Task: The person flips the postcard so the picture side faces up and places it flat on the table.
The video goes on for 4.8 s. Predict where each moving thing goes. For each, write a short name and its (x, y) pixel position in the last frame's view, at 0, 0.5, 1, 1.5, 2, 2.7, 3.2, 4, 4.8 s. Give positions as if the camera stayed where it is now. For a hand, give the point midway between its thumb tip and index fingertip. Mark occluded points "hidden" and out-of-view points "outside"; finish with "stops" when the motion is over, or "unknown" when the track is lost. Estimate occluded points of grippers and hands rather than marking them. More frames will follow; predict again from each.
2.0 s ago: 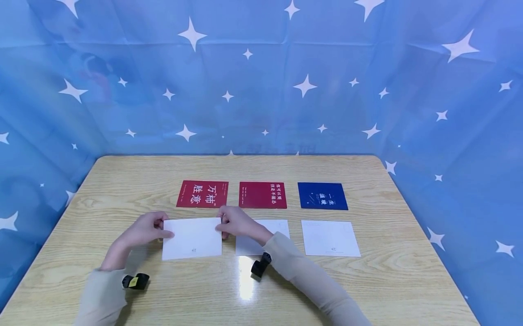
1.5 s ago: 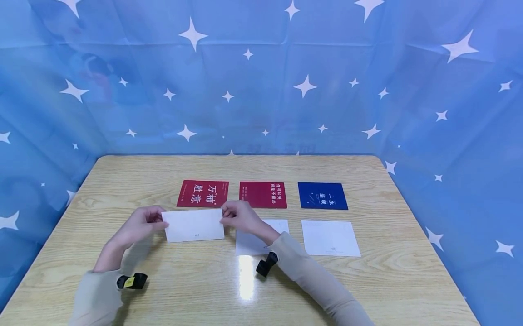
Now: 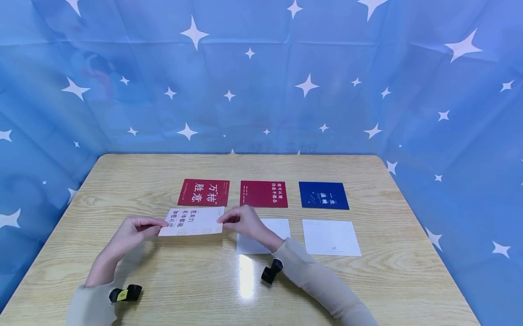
white postcard with dark red lettering: (192, 221) (194, 225) (194, 229) stops
left hand: (169, 227) (174, 229) (176, 230) (176, 232) (178, 233) (178, 228) (198, 216) (237, 215) (248, 224)
right hand: (226, 224) (225, 228) (224, 230) (224, 232) (227, 240) (226, 224) (240, 216) (263, 215) (281, 222)

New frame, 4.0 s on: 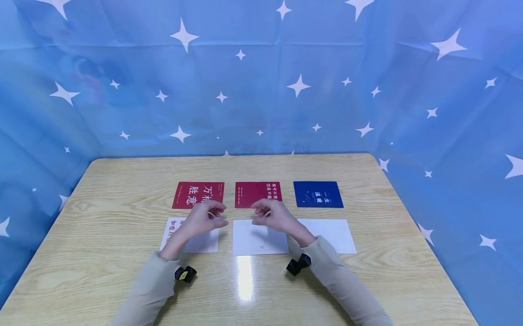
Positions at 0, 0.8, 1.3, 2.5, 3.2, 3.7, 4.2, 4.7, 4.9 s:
white postcard with thin dark lettering: (260, 237) (260, 237) (260, 237) (261, 237) (261, 237) (260, 233) (260, 224) (260, 223) (260, 220)
left hand: (232, 217) (244, 225) (244, 229) (244, 228) (244, 228) (241, 228) (240, 225) stops
right hand: (258, 216) (276, 222) (279, 227) (283, 228) (286, 226) (291, 228) (293, 221) stops

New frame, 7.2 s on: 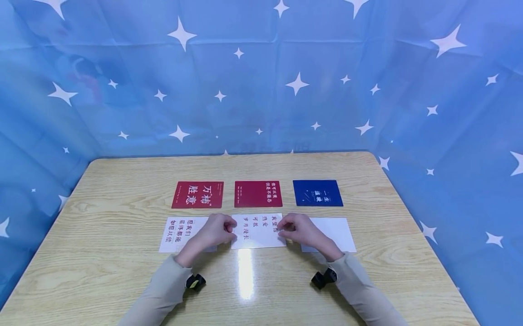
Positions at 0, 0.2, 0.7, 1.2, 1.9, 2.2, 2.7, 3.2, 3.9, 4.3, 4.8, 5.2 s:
white postcard with red and gray lettering: (327, 235) (327, 235) (327, 235) (327, 235) (327, 235) (327, 235) (329, 236) (331, 236) (333, 231) (334, 224) stops
left hand: (243, 232) (244, 227) (271, 217) (301, 219) (314, 224) (312, 225) (312, 228) (312, 227) (315, 224) stops
right hand: (286, 232) (290, 225) (310, 218) (330, 216) (345, 221) (346, 223) (346, 226) (348, 228) (363, 229) (364, 226) (366, 222) (369, 224)

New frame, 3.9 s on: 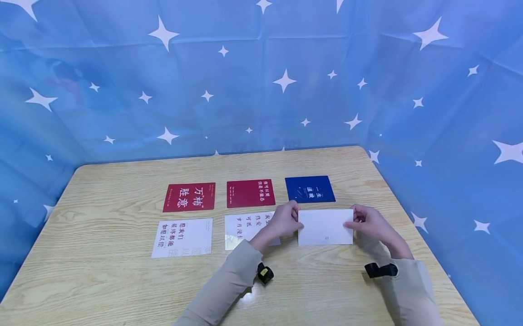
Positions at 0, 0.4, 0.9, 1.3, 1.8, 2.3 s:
white postcard with red and gray lettering: (325, 227) (327, 220) (327, 216) (327, 217) (323, 220) (322, 222)

